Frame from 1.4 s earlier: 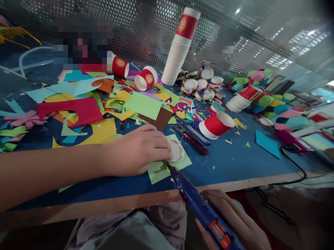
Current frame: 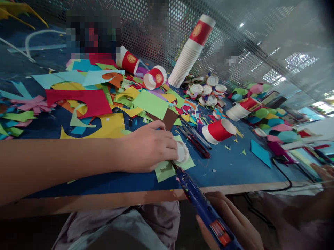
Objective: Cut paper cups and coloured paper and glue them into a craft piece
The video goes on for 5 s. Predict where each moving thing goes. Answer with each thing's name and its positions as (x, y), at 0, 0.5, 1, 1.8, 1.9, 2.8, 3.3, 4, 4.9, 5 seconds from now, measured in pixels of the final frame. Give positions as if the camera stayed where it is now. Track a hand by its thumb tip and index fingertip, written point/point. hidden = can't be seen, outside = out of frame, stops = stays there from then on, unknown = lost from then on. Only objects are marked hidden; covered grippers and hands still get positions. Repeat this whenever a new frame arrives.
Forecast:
blue hot glue gun: (205, 210) (207, 208) (207, 208) (209, 209) (210, 209) (213, 210) (215, 210) stops
right hand: (201, 214)/(195, 199) (207, 221)/(200, 208) (205, 213)/(201, 202) (208, 215)/(203, 210) (208, 215)/(203, 209) (211, 214)/(206, 207) (211, 212)/(208, 202) (210, 214)/(209, 204) (209, 213)/(207, 209) (211, 214)/(209, 210)

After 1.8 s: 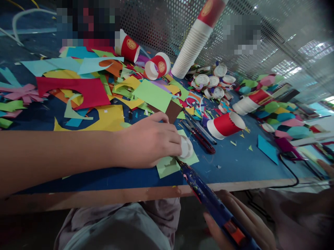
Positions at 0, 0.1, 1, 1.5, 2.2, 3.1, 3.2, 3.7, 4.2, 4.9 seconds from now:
blue hot glue gun: (214, 207) (214, 207) (217, 208) (219, 208) (221, 207) (221, 207) (221, 207) (222, 207) (224, 208) (227, 207)
right hand: (212, 212)/(207, 207) (213, 213)/(207, 207) (215, 212)/(211, 205) (215, 209)/(212, 200) (214, 212)/(214, 201) (213, 210)/(211, 207) (215, 211)/(213, 208) (216, 211)/(215, 205) (218, 209)/(213, 201) (221, 209)/(217, 202)

